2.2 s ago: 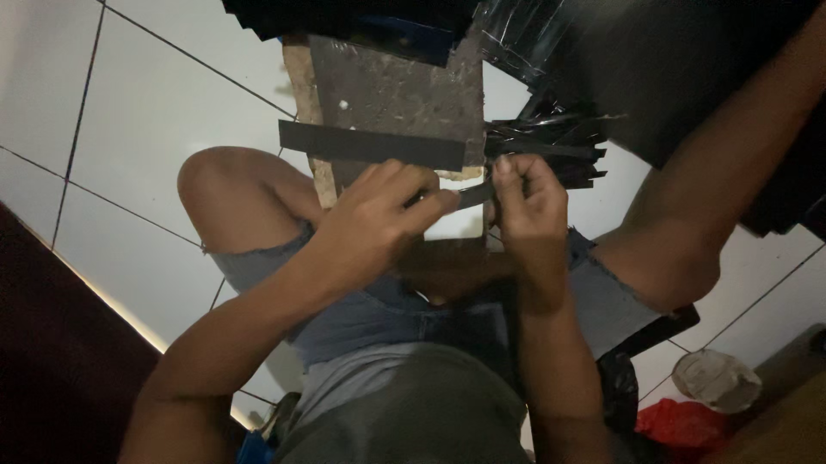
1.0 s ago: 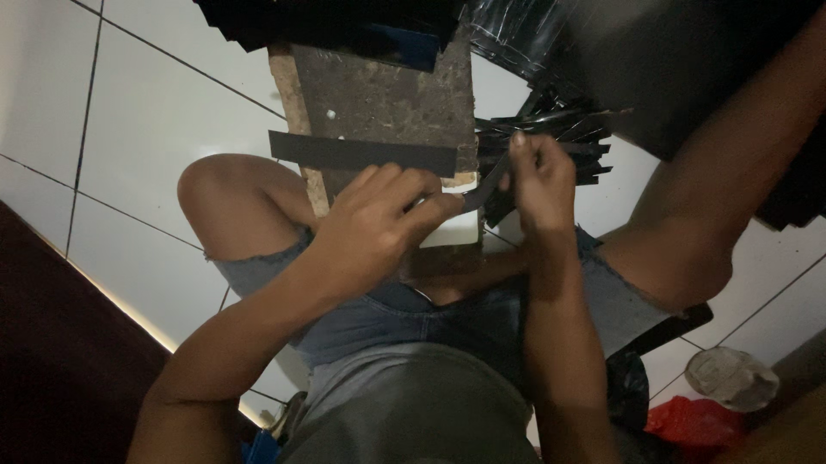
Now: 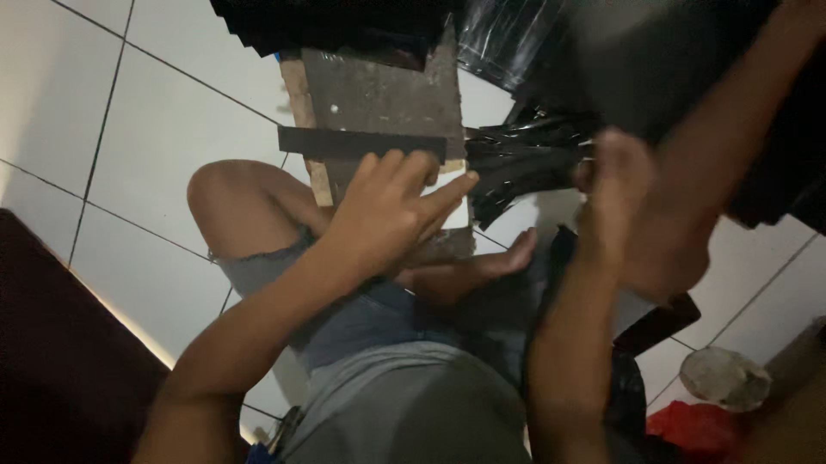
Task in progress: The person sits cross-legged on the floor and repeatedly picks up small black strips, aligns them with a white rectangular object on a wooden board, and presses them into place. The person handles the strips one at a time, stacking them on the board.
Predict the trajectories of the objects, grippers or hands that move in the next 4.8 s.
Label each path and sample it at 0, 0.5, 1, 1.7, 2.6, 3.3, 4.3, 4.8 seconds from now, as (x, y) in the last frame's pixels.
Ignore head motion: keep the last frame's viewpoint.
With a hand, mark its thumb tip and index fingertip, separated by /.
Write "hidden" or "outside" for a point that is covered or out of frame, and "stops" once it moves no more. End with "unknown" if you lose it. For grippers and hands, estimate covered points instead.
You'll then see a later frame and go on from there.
black strip: (536, 165) (482, 176) (407, 191) (398, 196) (455, 193) (463, 192) (473, 190) (479, 184)
left hand: (443, 206)/(469, 176) (437, 198)/(454, 162) (411, 212)/(428, 180) (413, 223)/(432, 195) (409, 218)/(436, 195) (415, 217)/(443, 194) (430, 213)/(451, 192) (430, 211)/(449, 193)
right hand: (609, 131)/(602, 139) (414, 328)/(437, 299) (461, 198)/(457, 178) (476, 204)/(457, 190) (480, 168)/(477, 183) (492, 161)/(488, 178) (498, 145)/(495, 162) (504, 138)/(500, 155)

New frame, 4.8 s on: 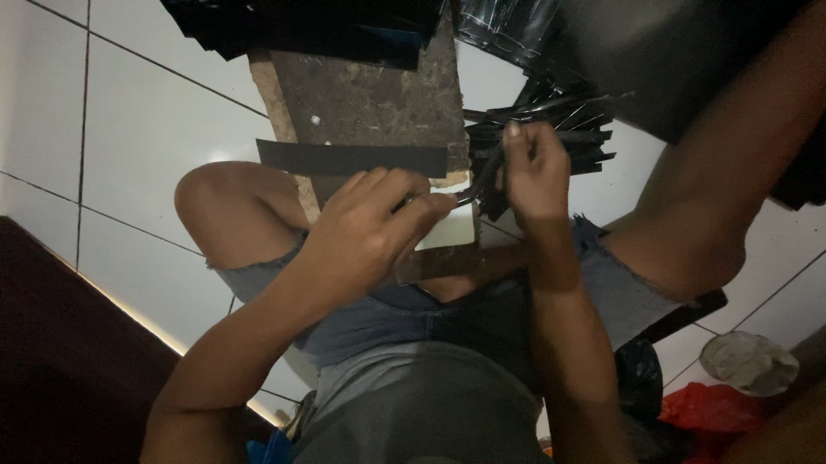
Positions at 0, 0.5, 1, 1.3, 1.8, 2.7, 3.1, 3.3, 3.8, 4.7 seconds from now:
black strip: (483, 182) (484, 176) (501, 163) (534, 153) (538, 154) hidden hidden hidden hidden hidden
black strip: (352, 159) (352, 159) (352, 159) (352, 159) (350, 159) (368, 216) (363, 215) (364, 214) (379, 219) (453, 203)
left hand: (428, 219)/(447, 200) (432, 230)/(449, 200) (432, 219)/(468, 191) (430, 220)/(469, 186) (369, 185)/(383, 141) (412, 220)/(419, 196) (415, 223)/(421, 201) (404, 228)/(419, 210) (415, 226)/(423, 207) (412, 219)/(433, 208)
right hand: (512, 126)/(508, 144) (513, 120)/(509, 137) (531, 120)/(526, 134) (603, 117)/(598, 122) (598, 155)/(606, 143) (448, 214)/(444, 196) (452, 213)/(445, 196) (464, 214)/(448, 201) (481, 190)/(476, 178) (486, 163)/(481, 178)

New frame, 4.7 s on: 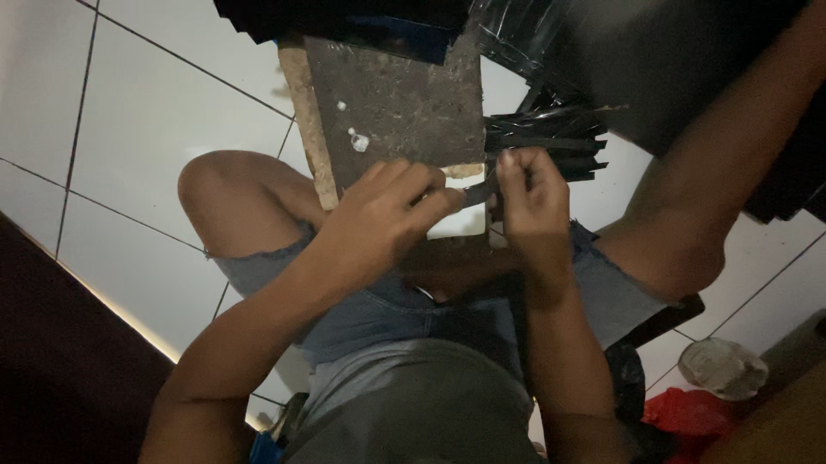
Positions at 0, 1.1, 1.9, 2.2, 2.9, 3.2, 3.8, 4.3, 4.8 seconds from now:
black strip: (472, 195) (490, 184) (536, 161) (509, 168) (408, 195) (388, 195) (388, 200) (398, 220) (460, 204)
left hand: (434, 208)/(457, 196) (443, 214)/(466, 195) (455, 217)/(485, 197) (461, 228)/(466, 198) (424, 223)/(431, 182) (438, 211)/(444, 183) (421, 225)/(439, 199) (444, 222)/(455, 196) (423, 237)/(448, 211)
right hand: (504, 158)/(497, 173) (519, 130)/(511, 144) (586, 132)/(581, 139) (709, 215)/(709, 217) (474, 200)/(473, 174) (469, 200)/(468, 176) (476, 204)/(463, 189) (476, 186)/(477, 189) (492, 176)/(490, 192)

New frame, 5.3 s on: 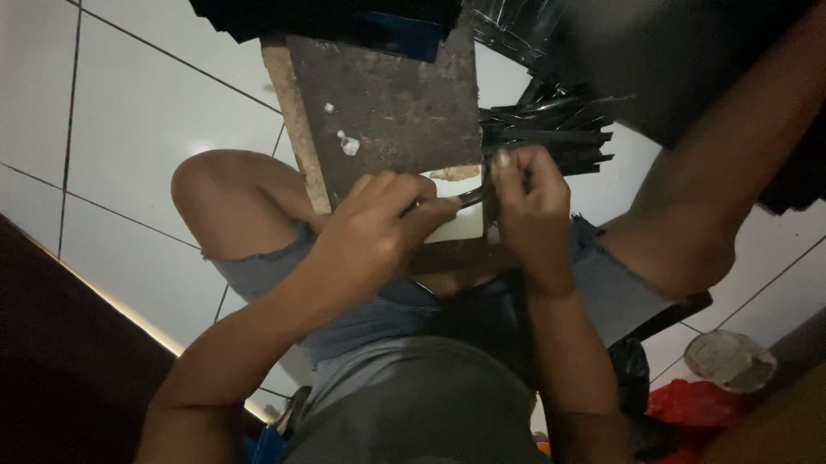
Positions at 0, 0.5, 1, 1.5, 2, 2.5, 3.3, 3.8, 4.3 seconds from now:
black strip: (470, 197) (475, 197) (484, 192) (484, 187) (490, 174) (503, 158) (538, 145) hidden hidden
left hand: (428, 229)/(455, 202) (433, 227)/(457, 200) (441, 223)/(460, 203) (445, 220)/(462, 203) (459, 210)/(470, 195) (472, 218)/(489, 200) (469, 207)/(485, 187) (461, 229)/(465, 182) (446, 187)/(470, 164)
right hand: (501, 154)/(500, 173) (504, 147)/(503, 166) (505, 134)/(503, 154) (503, 123)/(507, 139) (506, 117)/(508, 133) (522, 112)/(524, 125) (602, 149)/(608, 135) (665, 289)/(673, 278) (718, 425)/(726, 411)

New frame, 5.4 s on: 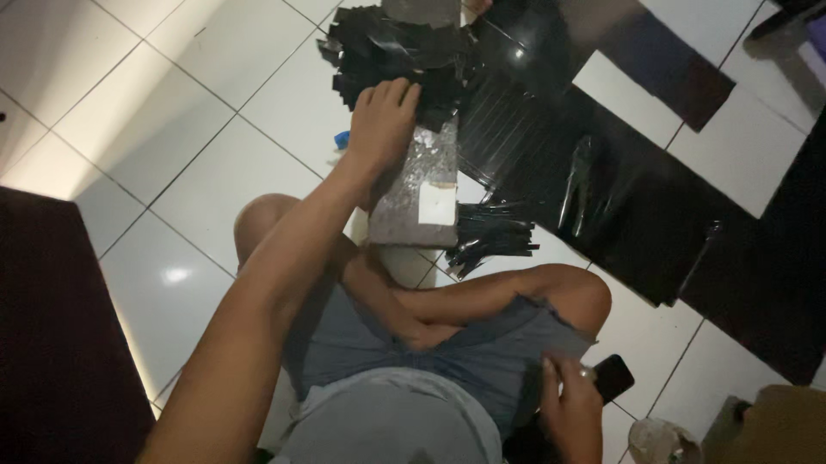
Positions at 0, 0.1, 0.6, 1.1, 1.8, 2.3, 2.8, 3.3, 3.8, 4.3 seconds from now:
black strip: hidden hidden (423, 174) (388, 209) (392, 207) (394, 220) (440, 216) (450, 219) (457, 217) (471, 214)
left hand: (408, 115)/(416, 85) (415, 110)/(418, 74) (427, 170)/(417, 170) (417, 223)/(419, 202) (413, 220)/(427, 203) (424, 218)/(431, 206) (416, 219)/(428, 210) (411, 223)/(426, 211) (413, 223)/(432, 211) (420, 231)/(438, 210)
right hand: (547, 363)/(549, 354) (545, 362)/(548, 355) (504, 287)/(500, 279) (442, 212)/(440, 197) (463, 223)/(446, 204) (454, 206)/(454, 214) (465, 204)/(460, 215) (479, 202)/(476, 216) (486, 199)/(483, 213) (501, 197)/(500, 208)

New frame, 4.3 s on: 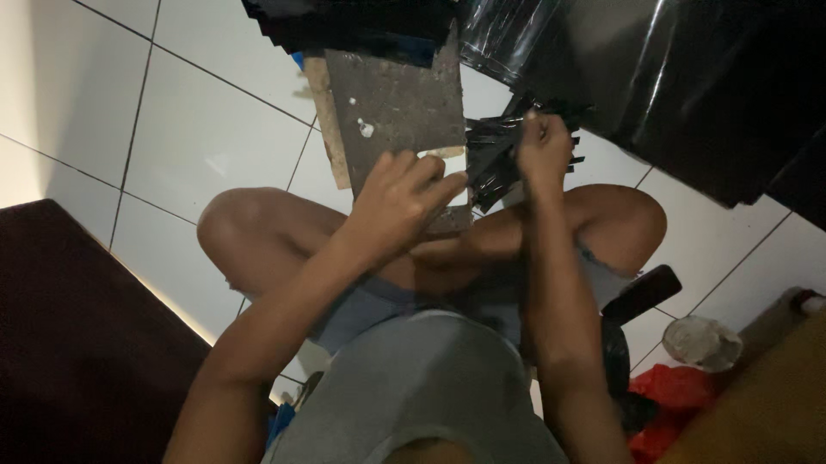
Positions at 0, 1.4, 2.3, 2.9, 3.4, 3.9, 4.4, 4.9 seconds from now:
black strip: (498, 152) (395, 179) (394, 176) (455, 172) (460, 173) (463, 175) (467, 173) (472, 169)
left hand: (443, 202)/(462, 175) (427, 197)/(434, 175) (421, 196)/(439, 175) (429, 194)/(443, 177) (432, 206)/(440, 182) (425, 195)/(443, 183) (432, 192)/(445, 182) (434, 194)/(447, 182)
right hand: (530, 112)/(529, 125) (459, 180)/(456, 159) (480, 180)/(459, 168) (477, 153)/(478, 163) (484, 148)/(485, 159) (486, 139)/(487, 149) (483, 131)/(484, 145) (485, 123)/(488, 140)

